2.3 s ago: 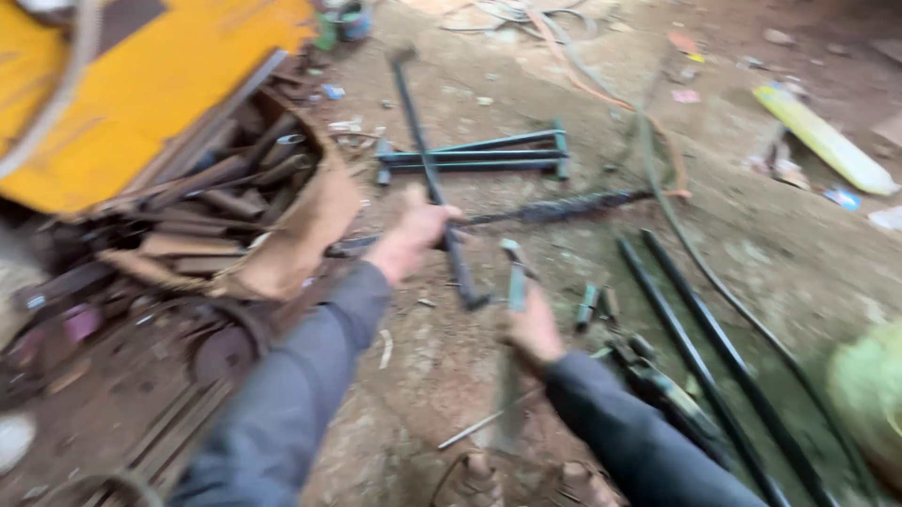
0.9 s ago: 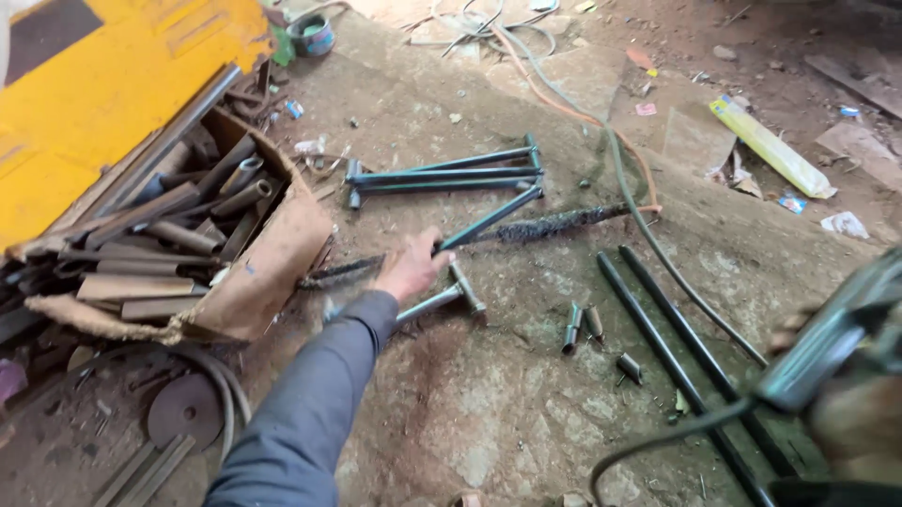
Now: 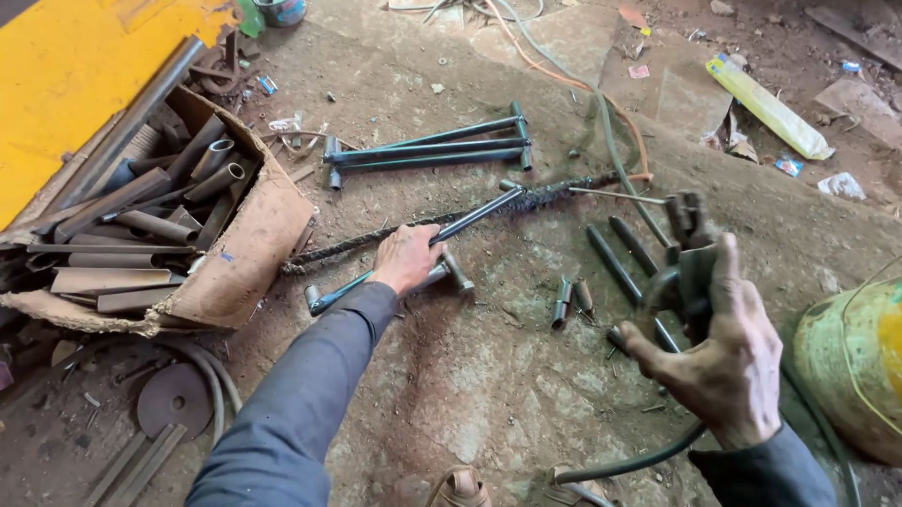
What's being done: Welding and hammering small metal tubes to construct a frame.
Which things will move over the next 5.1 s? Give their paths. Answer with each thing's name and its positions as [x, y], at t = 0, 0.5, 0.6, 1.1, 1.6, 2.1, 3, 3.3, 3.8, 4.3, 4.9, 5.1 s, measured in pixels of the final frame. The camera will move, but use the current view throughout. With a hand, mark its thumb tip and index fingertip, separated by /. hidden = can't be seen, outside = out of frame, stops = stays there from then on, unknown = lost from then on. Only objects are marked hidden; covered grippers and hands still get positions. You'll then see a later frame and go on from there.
welding electrode holder with rod: [695, 275] [729, 334] [726, 296] [680, 270] [781, 267] [709, 255] [708, 257] [706, 259] [698, 267] [682, 265] [690, 275] [686, 280]
right hand: [633, 331]/[735, 228] [711, 291]/[735, 290] [660, 302]/[712, 290] [594, 318]/[665, 246] [698, 307]/[838, 232] [635, 311]/[762, 210] [633, 314]/[758, 221] [632, 318]/[760, 217] [633, 326]/[728, 230] [621, 324]/[720, 224] [626, 331]/[729, 238] [626, 341]/[730, 238]

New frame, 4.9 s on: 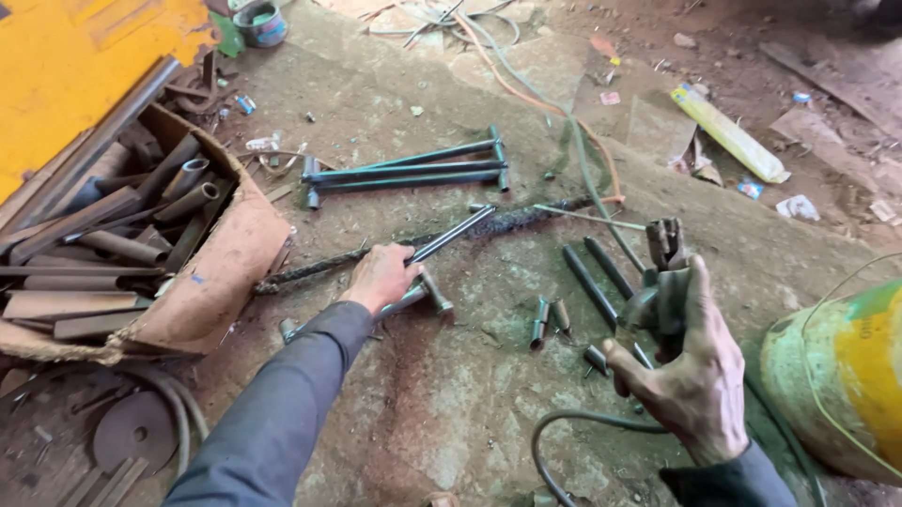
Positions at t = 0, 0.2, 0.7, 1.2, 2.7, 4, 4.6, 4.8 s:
V-shaped metal tube frame: [404, 272] [403, 274] [397, 275] [397, 274] [389, 280] [370, 338] stops
welding electrode holder with rod: [668, 292] [664, 297] [662, 284] [734, 296] [660, 288] [541, 270] [620, 270] [649, 264]
slag-coated rebar grounding rod: [427, 239] [427, 239] [427, 239] [427, 239] [427, 239] [427, 239] [463, 209] [439, 219]
left hand: [423, 266]/[416, 259] [421, 267]/[416, 261] [414, 266]/[407, 263] [411, 266]/[405, 261] [407, 269]/[402, 266] [358, 302]/[353, 293] [387, 259]/[375, 248] [351, 273]/[354, 251]
right hand: [609, 346]/[703, 256] [610, 357]/[704, 256] [604, 340]/[693, 238] [661, 341]/[790, 259] [611, 356]/[700, 248] [550, 223]/[524, 254] [651, 236]/[607, 235] [695, 229]/[631, 228]

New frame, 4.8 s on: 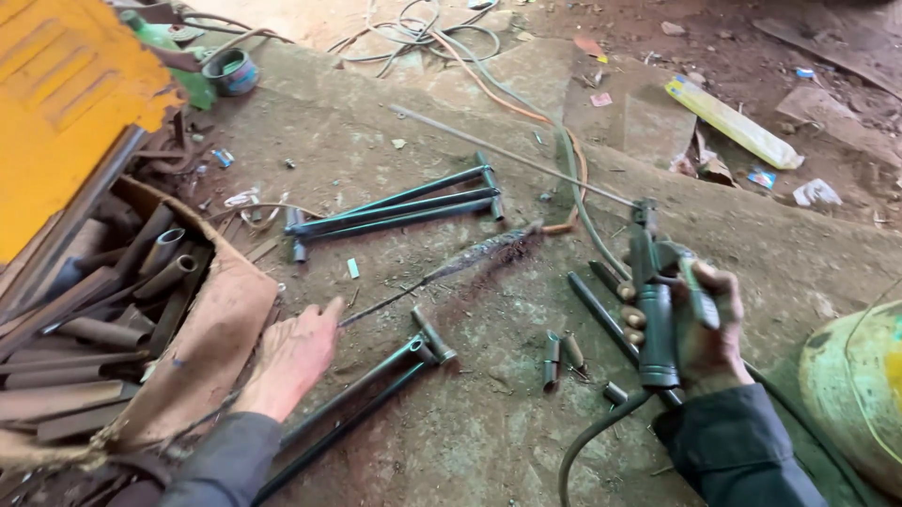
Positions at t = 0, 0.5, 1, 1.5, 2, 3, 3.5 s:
welding electrode holder with rod: [654, 303] [674, 305] [688, 310] [674, 318] [646, 329] [536, 287] [538, 288]
slag-coated rebar grounding rod: [402, 294] [402, 316] [403, 302] [449, 283] [419, 276] [393, 267] [393, 267]
left hand: [334, 328]/[336, 302] [340, 366]/[307, 392] [350, 337]/[320, 346] [410, 298]/[384, 313] [370, 292]/[364, 295] [363, 337]/[356, 298] [358, 343]/[354, 313]
right hand: [702, 264]/[631, 259] [729, 273]/[646, 264] [746, 279]/[658, 265] [728, 281]/[650, 276] [691, 282]/[629, 284] [548, 235]/[527, 259] [544, 240]/[520, 265]

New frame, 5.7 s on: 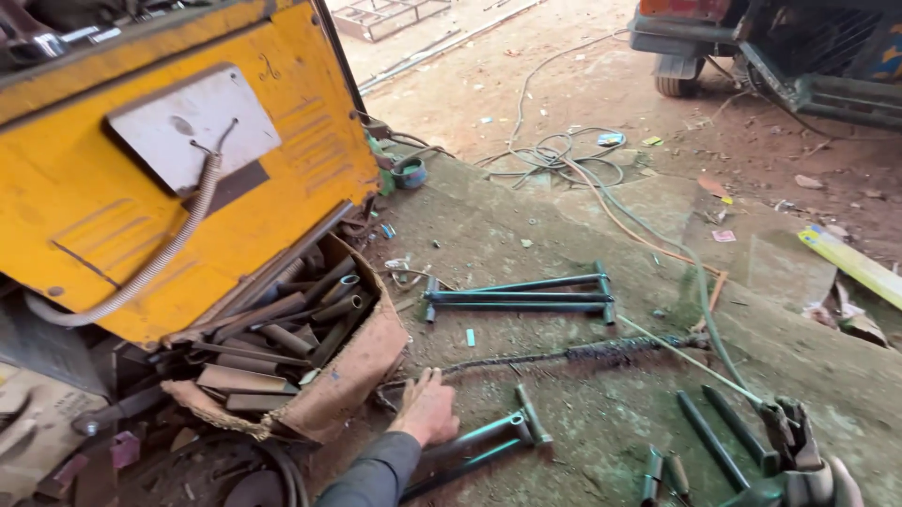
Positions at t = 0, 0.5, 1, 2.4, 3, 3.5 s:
welding electrode holder with rod: hidden hidden hidden [804, 484] [671, 411] [825, 379]

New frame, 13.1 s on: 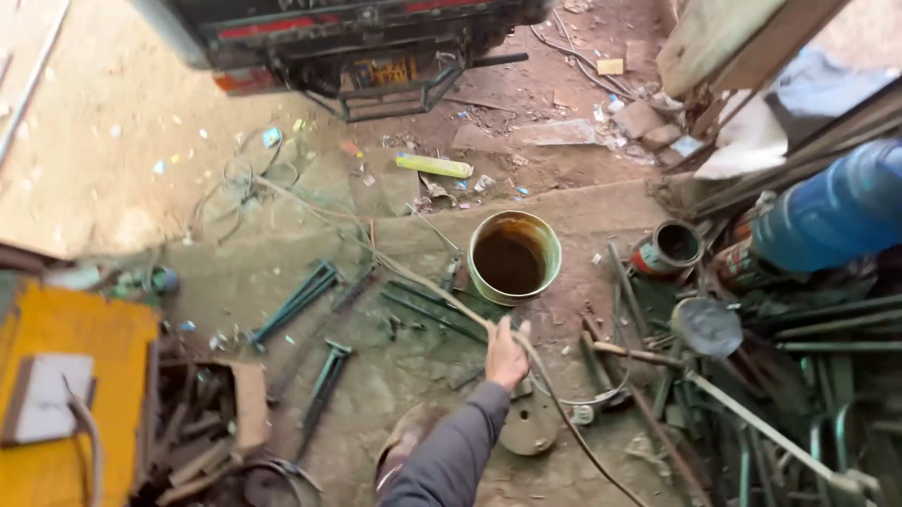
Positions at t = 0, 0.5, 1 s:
long orange cable: [409, 275] [408, 186] [408, 186]
left hand: [533, 331]/[514, 323] outside/[562, 469] unknown

